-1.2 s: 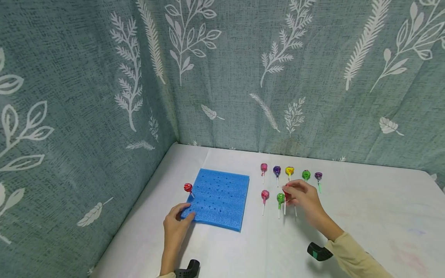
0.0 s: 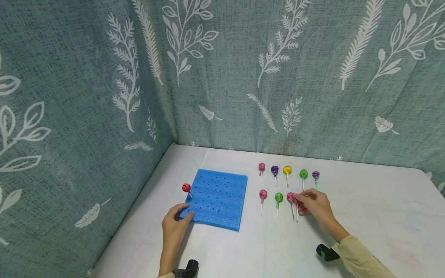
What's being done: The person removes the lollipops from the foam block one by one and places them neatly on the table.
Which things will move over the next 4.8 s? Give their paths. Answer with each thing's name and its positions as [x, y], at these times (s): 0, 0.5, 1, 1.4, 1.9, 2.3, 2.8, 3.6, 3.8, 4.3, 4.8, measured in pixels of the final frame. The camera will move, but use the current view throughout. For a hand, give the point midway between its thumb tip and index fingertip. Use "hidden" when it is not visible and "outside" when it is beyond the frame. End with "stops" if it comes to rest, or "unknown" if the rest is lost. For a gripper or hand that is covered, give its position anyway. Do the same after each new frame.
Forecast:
right hand: [290, 193] [290, 194] [293, 196] [295, 197] [280, 189] [261, 186] [235, 183] [208, 185] [201, 187] [183, 188] [176, 194]

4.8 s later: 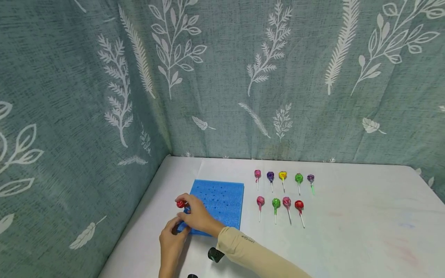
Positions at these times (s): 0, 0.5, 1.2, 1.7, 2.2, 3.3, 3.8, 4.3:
red lollipop: [181, 204] [188, 199] [202, 186] [222, 184] [240, 181] [273, 184] [296, 187] hidden
right hand: [172, 206] [179, 197] [193, 184] [213, 182] [232, 180] [263, 181] [285, 184] unknown

